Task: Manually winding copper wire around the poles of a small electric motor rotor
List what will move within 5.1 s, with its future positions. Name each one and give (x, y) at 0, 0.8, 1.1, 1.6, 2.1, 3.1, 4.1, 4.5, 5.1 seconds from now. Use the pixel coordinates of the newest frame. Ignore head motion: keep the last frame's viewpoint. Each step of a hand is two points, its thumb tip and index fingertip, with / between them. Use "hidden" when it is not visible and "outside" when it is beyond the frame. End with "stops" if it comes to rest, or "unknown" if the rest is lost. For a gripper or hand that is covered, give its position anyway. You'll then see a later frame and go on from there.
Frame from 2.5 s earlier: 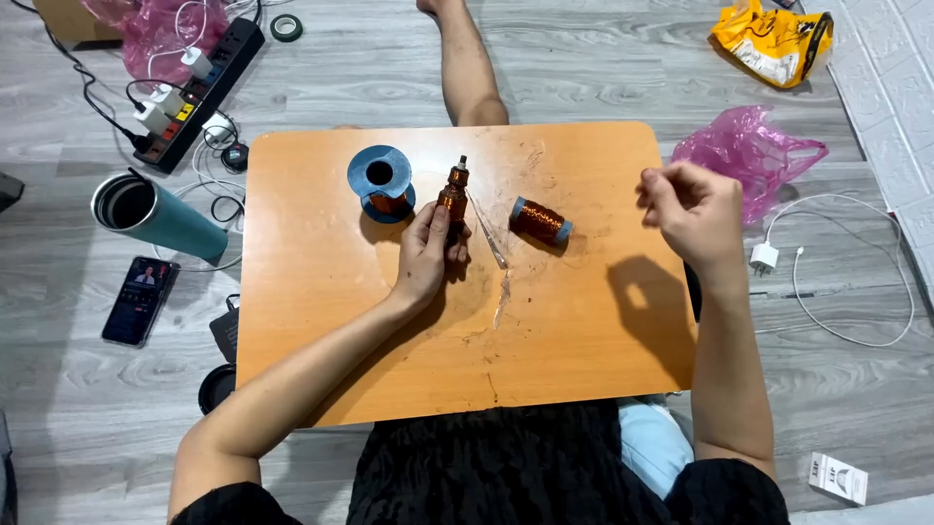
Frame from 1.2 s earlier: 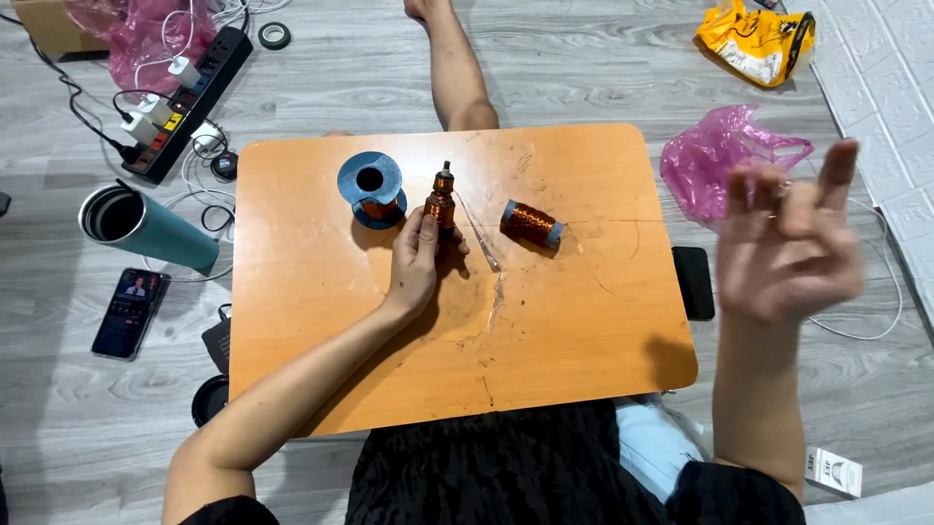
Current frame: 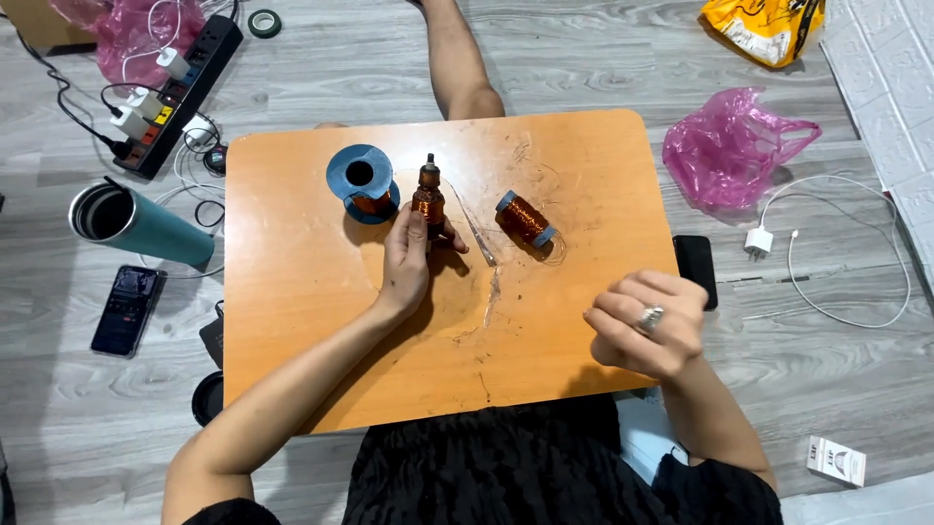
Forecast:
copper-wound motor rotor: (428, 204) (432, 200) (441, 204) (449, 210) (464, 223) (455, 217) (462, 250) (485, 285) (478, 277)
left hand: (413, 208)/(444, 204) (417, 206)/(448, 199) (427, 212)/(455, 201) (435, 215)/(460, 204) (455, 232)/(476, 218) (458, 230)/(468, 201) (488, 264)/(486, 225) (492, 297)/(500, 262) (480, 296)/(490, 257)
right hand: (624, 308)/(593, 324) (522, 246)/(531, 240) (514, 245)/(521, 227) (513, 254)/(518, 235) (509, 267)/(507, 250) (524, 251)/(527, 239) (517, 252)/(515, 247) (507, 270)/(510, 271) (515, 268)/(516, 261)

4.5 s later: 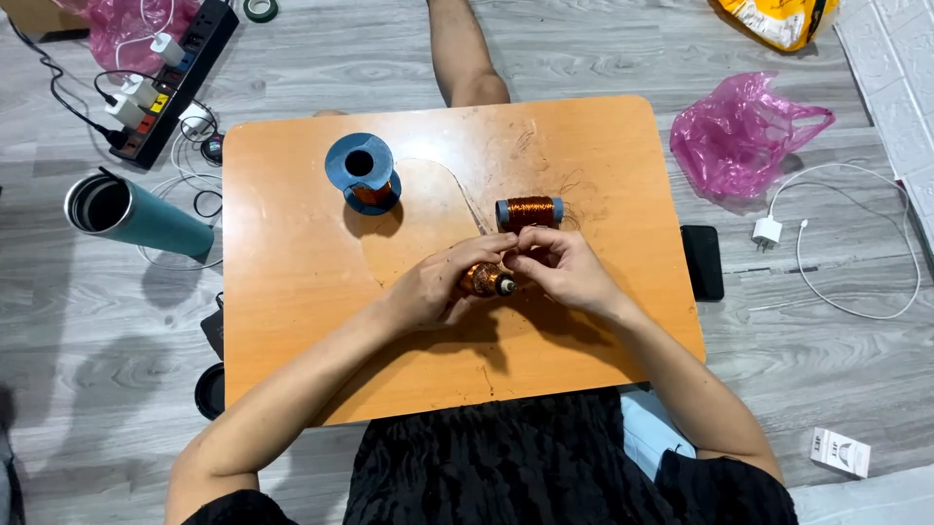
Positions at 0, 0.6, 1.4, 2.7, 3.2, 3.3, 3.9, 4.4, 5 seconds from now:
copper-wound motor rotor: (483, 279) (476, 270) (477, 275) (450, 239) (454, 246) (455, 250) (463, 244) (485, 264) (499, 264)
left hand: (491, 291)/(499, 255) (478, 290)/(489, 250) (482, 294)/(494, 251) (471, 255)/(465, 216) (473, 263)/(473, 229) (474, 267)/(474, 231) (477, 263)/(472, 222) (493, 285)/(481, 214) (499, 284)/(492, 236)
right hand: (506, 263)/(508, 264) (514, 260)/(515, 253) (514, 262)/(517, 255) (515, 253)/(516, 259) (542, 224)/(538, 232) (549, 216)/(542, 221) (485, 277)/(486, 215) (473, 289)/(474, 246) (487, 284)/(496, 246)

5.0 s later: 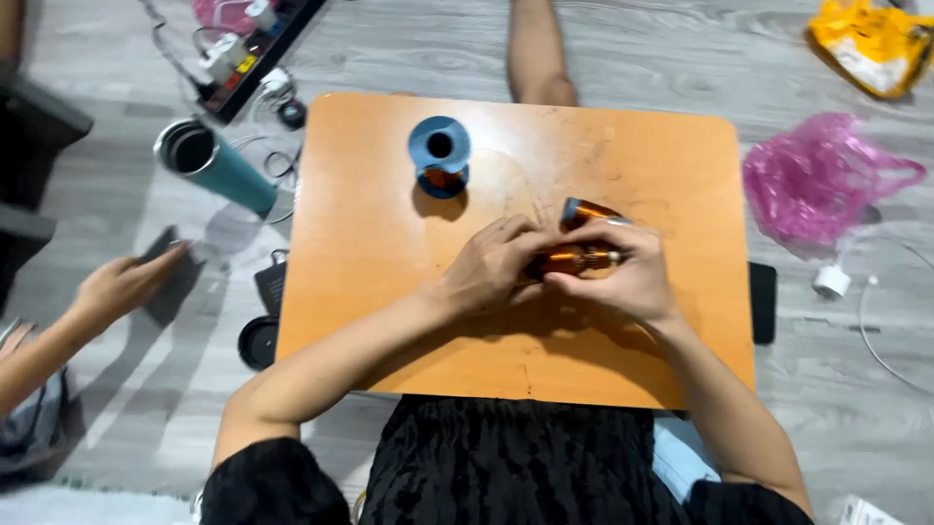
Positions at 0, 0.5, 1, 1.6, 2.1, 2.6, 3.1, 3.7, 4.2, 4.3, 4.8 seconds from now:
copper-wound motor rotor: (563, 261) (577, 270) (569, 269) (588, 270) (596, 257) (597, 256) (595, 256) (594, 254) (587, 257) stops
smartphone in clear case: (158, 262) (158, 262) (158, 262) (158, 262) (218, 284) (151, 256) (175, 288) (181, 283) (180, 280) (177, 280) (167, 276)
left hand: (560, 281)/(561, 232) (558, 280)/(566, 247) (565, 277)/(574, 246) (554, 242)/(576, 222) (256, 311)/(177, 288) (211, 266)/(104, 268) (257, 289)/(113, 315) (264, 283)/(127, 309) (264, 283)/(129, 306) (264, 282)/(126, 303) (260, 281)/(120, 297)
right hand: (548, 279)/(563, 243) (571, 285)/(573, 245) (567, 295)/(552, 259) (591, 287)/(582, 265) (600, 282)/(589, 245) (603, 279)/(594, 240) (600, 280)/(590, 243) (600, 277)/(591, 239) (594, 283)/(581, 246) stops

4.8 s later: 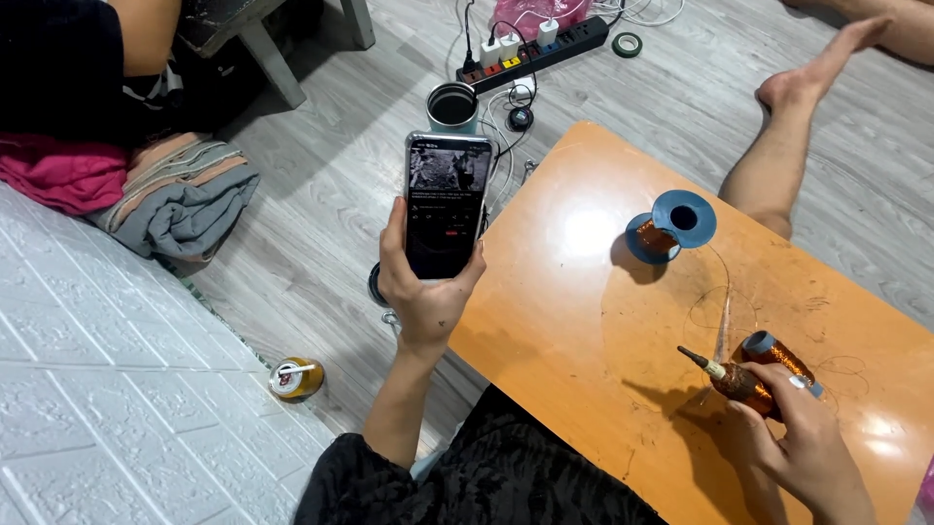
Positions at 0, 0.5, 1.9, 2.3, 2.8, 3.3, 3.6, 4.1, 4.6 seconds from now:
copper-wound motor rotor: (743, 388) (753, 389) (892, 377) outside outside outside (904, 378) outside outside
small copper wire spool: (781, 362) (781, 362) (781, 362) (787, 359) (810, 399) (816, 434) (794, 454) (764, 491) (759, 514)
smartphone in clear case: (445, 206) (388, 190) (499, 240) stops
left hand: (477, 243)/(400, 202) (402, 225)/(370, 194) (730, 347)/(732, 338) (712, 293)/(720, 287) (687, 280)/(699, 273) (718, 320)/(723, 256) (724, 323)/(729, 249) (684, 322)/(726, 239) (680, 313)/(714, 283)
right hand: (736, 414)/(743, 372) (749, 416)/(757, 372) (870, 378)/(879, 349) outside outside outside/(933, 377) (893, 380)/(883, 364) outside outside

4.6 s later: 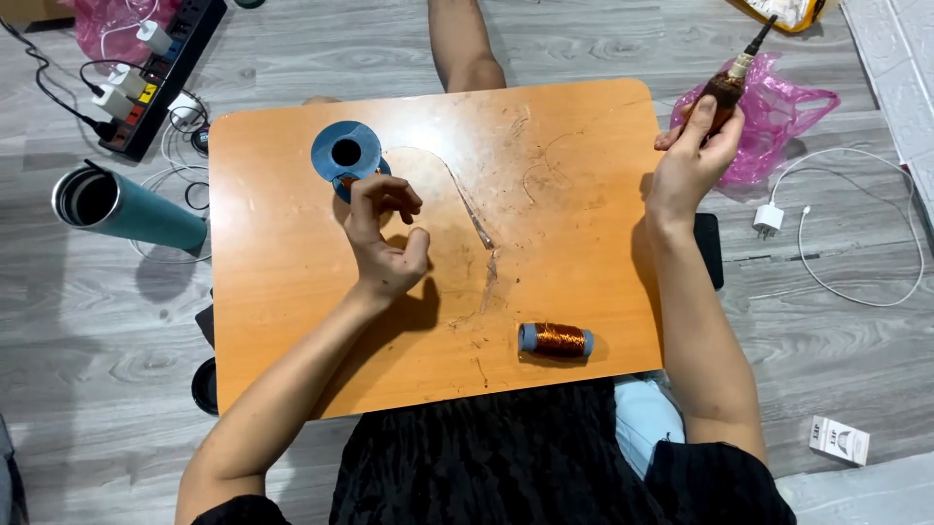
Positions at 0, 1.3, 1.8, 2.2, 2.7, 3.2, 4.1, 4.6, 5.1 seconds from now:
copper-wound motor rotor: (719, 98) (715, 105) (712, 106) (711, 107) (607, 140) (502, 220) (472, 242) (485, 274) (487, 319)
small copper wire spool: (556, 340) (515, 357) (413, 286) (403, 295) stops
left hand: (410, 228)/(401, 188) (474, 350)/(499, 323) (391, 276)/(421, 249) (400, 285)/(402, 272) (450, 240)/(457, 234) (475, 276)/(467, 282) (474, 256)/(460, 234) (471, 281)/(474, 258) (488, 323)/(489, 302)
right hand: (713, 100)/(700, 100) (713, 104)/(706, 98) (709, 104)/(702, 98) (709, 107)/(702, 101) (582, 144)/(595, 122) (485, 238)/(489, 202) (475, 261)/(452, 229) (515, 259)/(475, 227) (487, 279)/(483, 282)

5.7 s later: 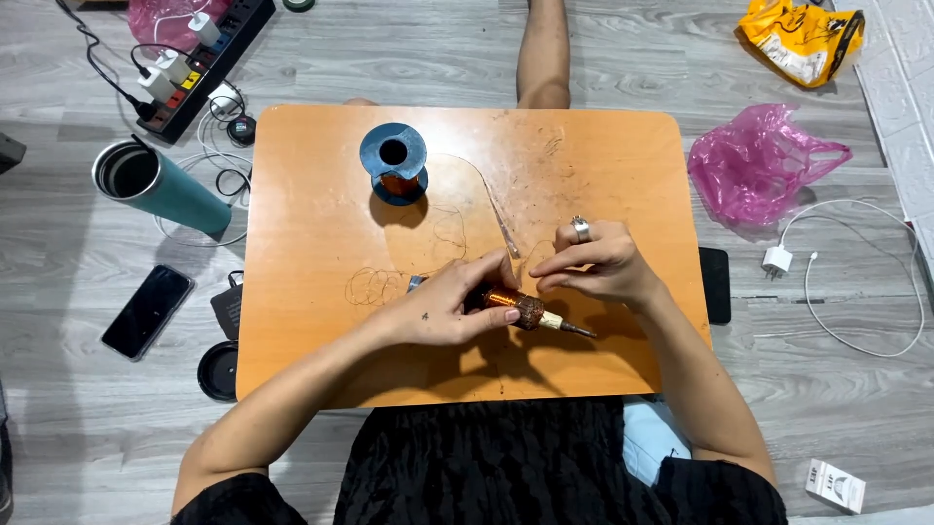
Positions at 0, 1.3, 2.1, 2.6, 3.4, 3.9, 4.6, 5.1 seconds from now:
copper-wound motor rotor: (512, 306) (509, 280) (521, 296) (532, 304) (519, 283) (517, 269) stops
left hand: (517, 317)/(514, 291) (510, 299)/(506, 267) (520, 309)/(528, 285) (528, 316)/(542, 297) (511, 293)/(523, 272) (524, 289)/(511, 255) (518, 286)/(513, 257) (515, 282)/(515, 253)
right hand: (537, 282)/(541, 278) (524, 255)/(527, 260) (572, 156)/(563, 152) (545, 107)/(561, 123) (574, 117)/(542, 80) (545, 241)/(537, 239) (521, 249)/(520, 250) (524, 247)/(524, 248)

